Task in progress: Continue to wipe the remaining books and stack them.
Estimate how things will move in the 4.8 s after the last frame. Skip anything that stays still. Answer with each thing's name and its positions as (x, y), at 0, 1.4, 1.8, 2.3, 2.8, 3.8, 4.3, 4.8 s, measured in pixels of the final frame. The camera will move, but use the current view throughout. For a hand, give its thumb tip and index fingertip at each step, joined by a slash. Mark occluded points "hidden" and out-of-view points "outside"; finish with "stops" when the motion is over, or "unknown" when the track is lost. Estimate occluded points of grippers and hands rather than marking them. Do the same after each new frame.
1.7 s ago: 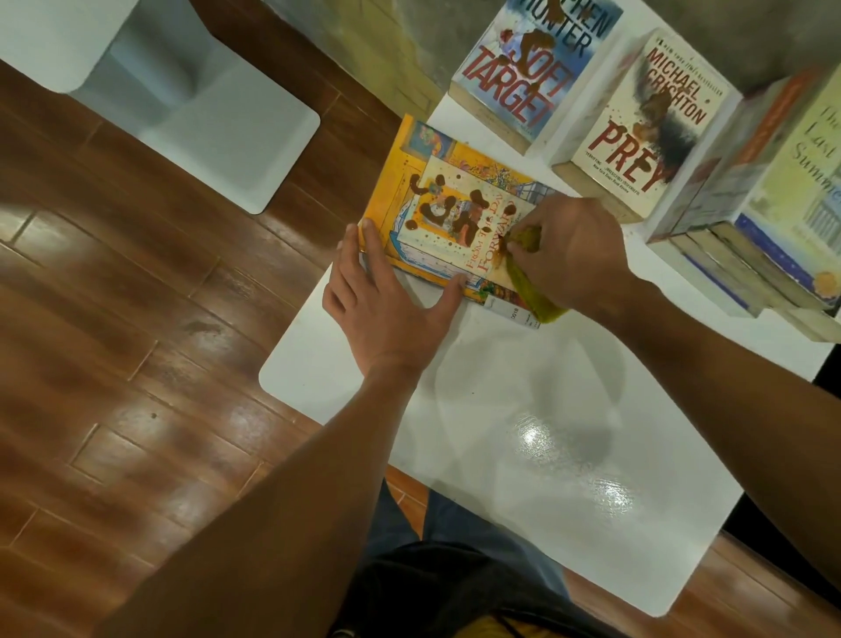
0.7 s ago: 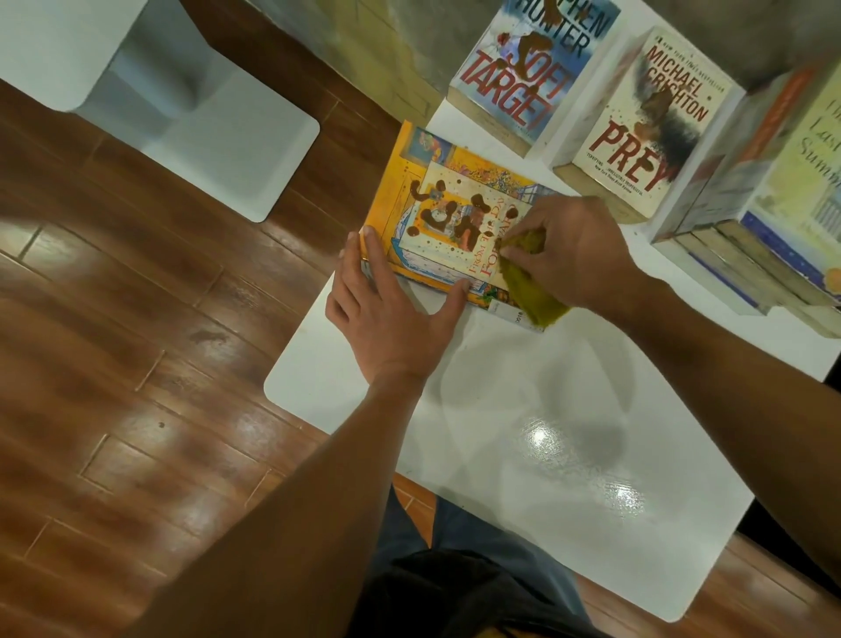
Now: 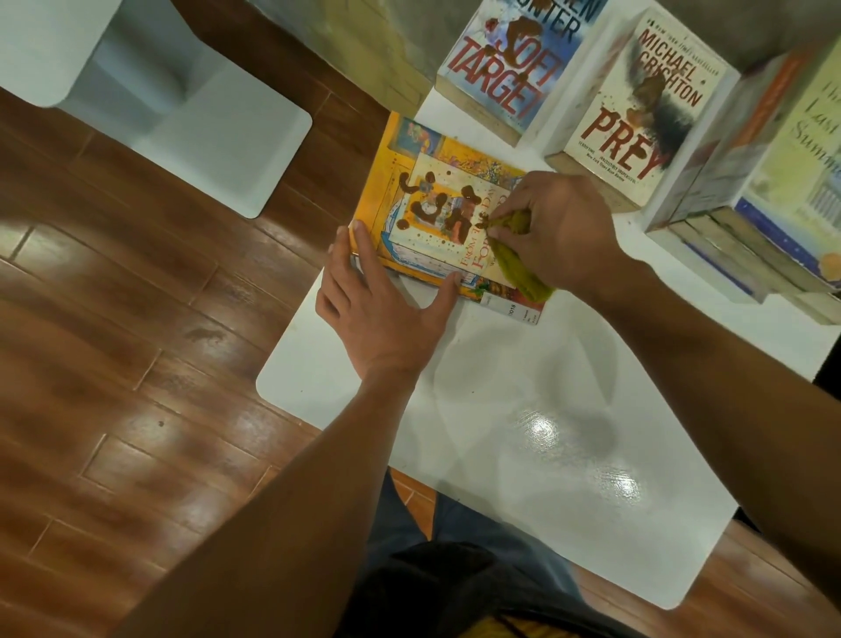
olive-green cleaning cloth: (515, 263) (493, 277) (497, 267) (492, 270) (490, 276) (497, 264) (498, 260) (501, 257)
right hand: (485, 227)/(489, 212) (466, 224)/(471, 221) (470, 242)/(485, 212) (470, 222)/(479, 217) (468, 227)/(479, 220) (468, 213)/(483, 203) stops

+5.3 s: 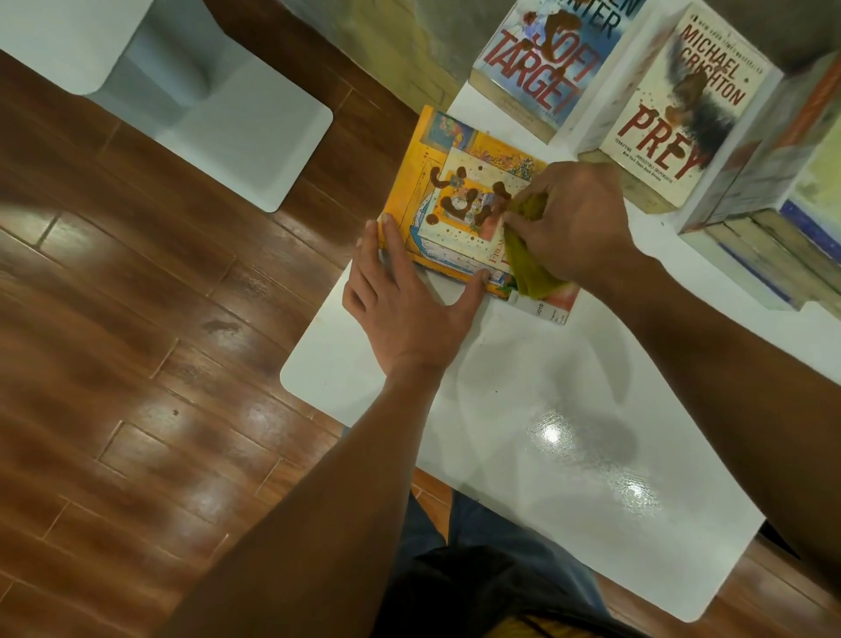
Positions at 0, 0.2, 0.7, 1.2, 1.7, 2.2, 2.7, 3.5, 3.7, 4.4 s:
olive-green cleaning cloth: (528, 257) (529, 259) (535, 258) (537, 263) (530, 254) (529, 247) (526, 235) (522, 250) (523, 242) (517, 251)
right hand: (502, 207)/(513, 198) (501, 208)/(512, 200) (504, 214)/(515, 201) (508, 217)/(517, 203) (500, 205)/(511, 197) (501, 193)/(512, 182) (501, 182)/(511, 172) (496, 193)/(509, 181) (498, 190)/(512, 179) (477, 207)/(495, 191)

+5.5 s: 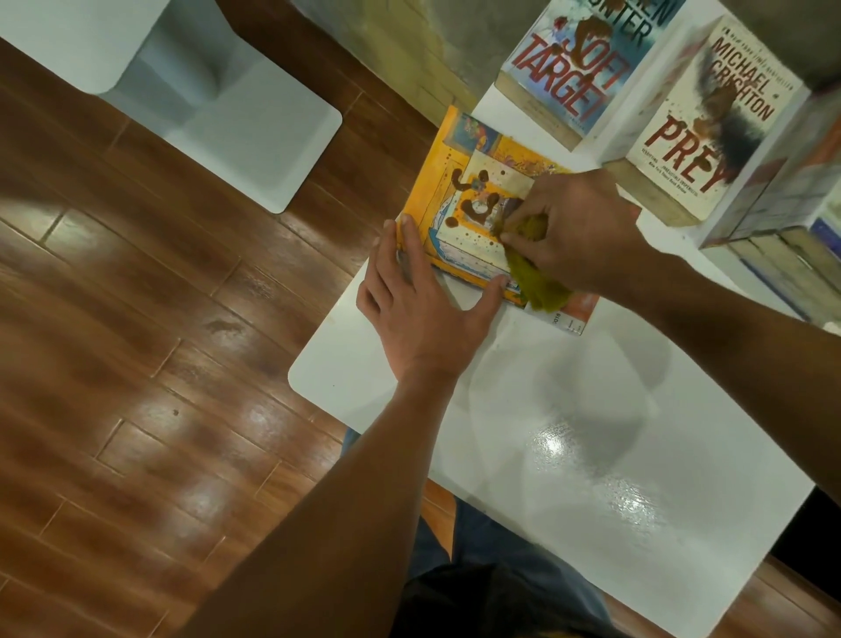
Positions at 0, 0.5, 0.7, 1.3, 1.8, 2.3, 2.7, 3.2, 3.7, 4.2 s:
olive-green cleaning cloth: (532, 272) (529, 275) (527, 277) (534, 263) (540, 262) (539, 263) (567, 256) (631, 254) (575, 249) (555, 287)
left hand: (500, 269)/(400, 219) (501, 269)/(401, 219) (499, 269)/(399, 221) (496, 268)/(399, 218) (497, 270)/(398, 220) (498, 272)/(398, 222) (500, 269)/(402, 219) (476, 261)/(400, 222) (462, 260)/(399, 223) (459, 262)/(400, 225)
right hand: (499, 228)/(504, 216) (497, 231)/(501, 214) (496, 230)/(503, 215) (498, 216)/(505, 201) (504, 215)/(516, 203) (500, 218)/(511, 205) (543, 211)/(558, 193) (614, 237)/(633, 199) (555, 274)/(574, 247) (533, 297)/(541, 280)

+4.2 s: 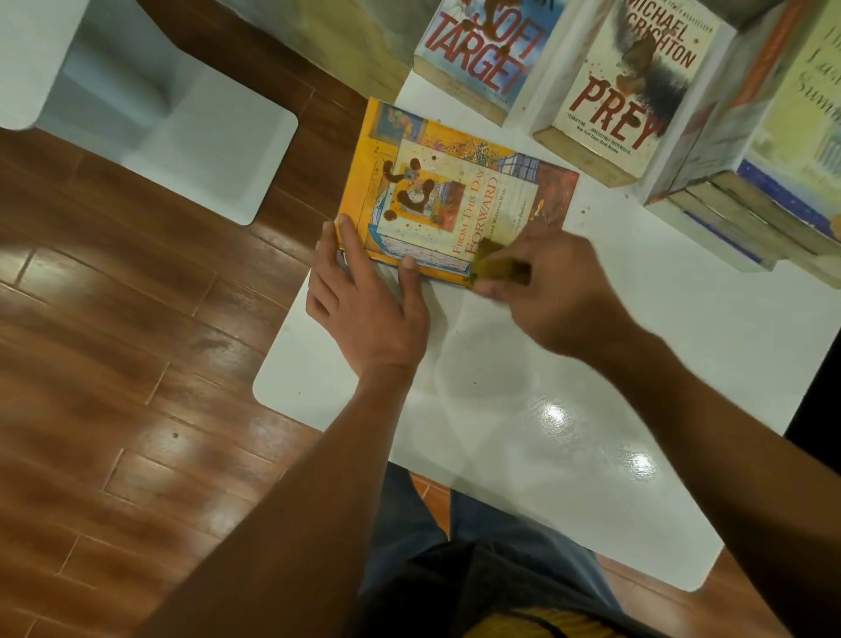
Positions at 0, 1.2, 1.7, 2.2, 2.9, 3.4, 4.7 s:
olive-green cleaning cloth: (497, 263) (487, 214) (477, 227) (479, 188) (479, 160) (490, 174) (472, 259)
right hand: (475, 277)/(484, 258) (483, 249)/(482, 232) (484, 263)/(477, 240) (475, 219)/(481, 205) (465, 194)/(475, 176) (481, 210)/(484, 177) (461, 300)/(466, 273)

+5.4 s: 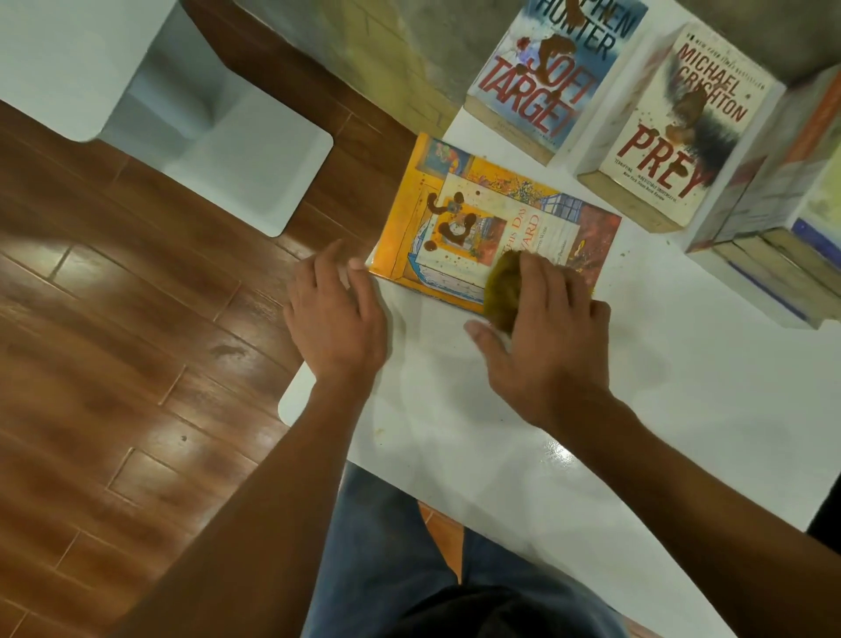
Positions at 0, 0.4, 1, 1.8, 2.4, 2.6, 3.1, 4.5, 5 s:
olive-green cleaning cloth: (505, 287) (530, 269) (515, 241) (532, 269) (551, 266) (581, 251) outside hidden hidden
left hand: (350, 260)/(345, 248) (371, 256)/(373, 245) (375, 258)/(372, 254) (375, 258)/(370, 247) (375, 259)/(371, 254) (369, 253)/(337, 236) (784, 76)/outside unknown
right hand: (476, 316)/(527, 264) (532, 269)/(523, 262) (495, 239)/(517, 225) (518, 214)/(506, 212) (572, 246)/(588, 239) (594, 221)/(595, 204) outside unknown

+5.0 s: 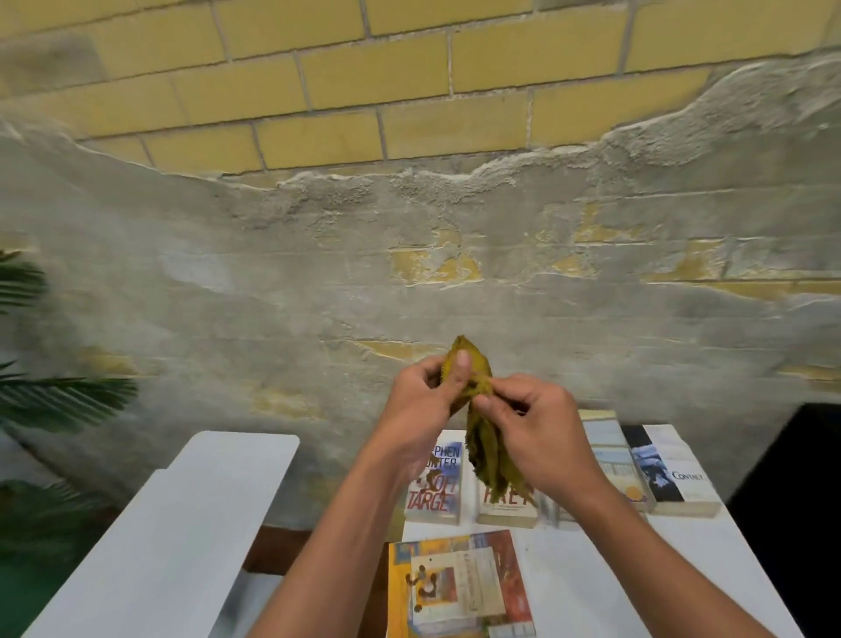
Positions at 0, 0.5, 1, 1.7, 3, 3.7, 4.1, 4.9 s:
olive-green cleaning cloth: (484, 421) (517, 401) (514, 378) (518, 346) (537, 326) (533, 322) (515, 361) (508, 371)
left hand: (469, 354)/(480, 369) (452, 360)/(463, 352) (443, 299)/(451, 299) (440, 289)/(449, 307) (541, 219)/(553, 229) (509, 291)/(518, 290) (506, 285)/(512, 294) (524, 359)/(473, 307)
right hand: (474, 395)/(463, 383) (592, 333)/(554, 349) (612, 298)/(568, 311) (606, 268)/(582, 285) (546, 213)/(513, 229) (546, 216)/(542, 229) (544, 277)/(564, 246) (509, 362)/(504, 320)

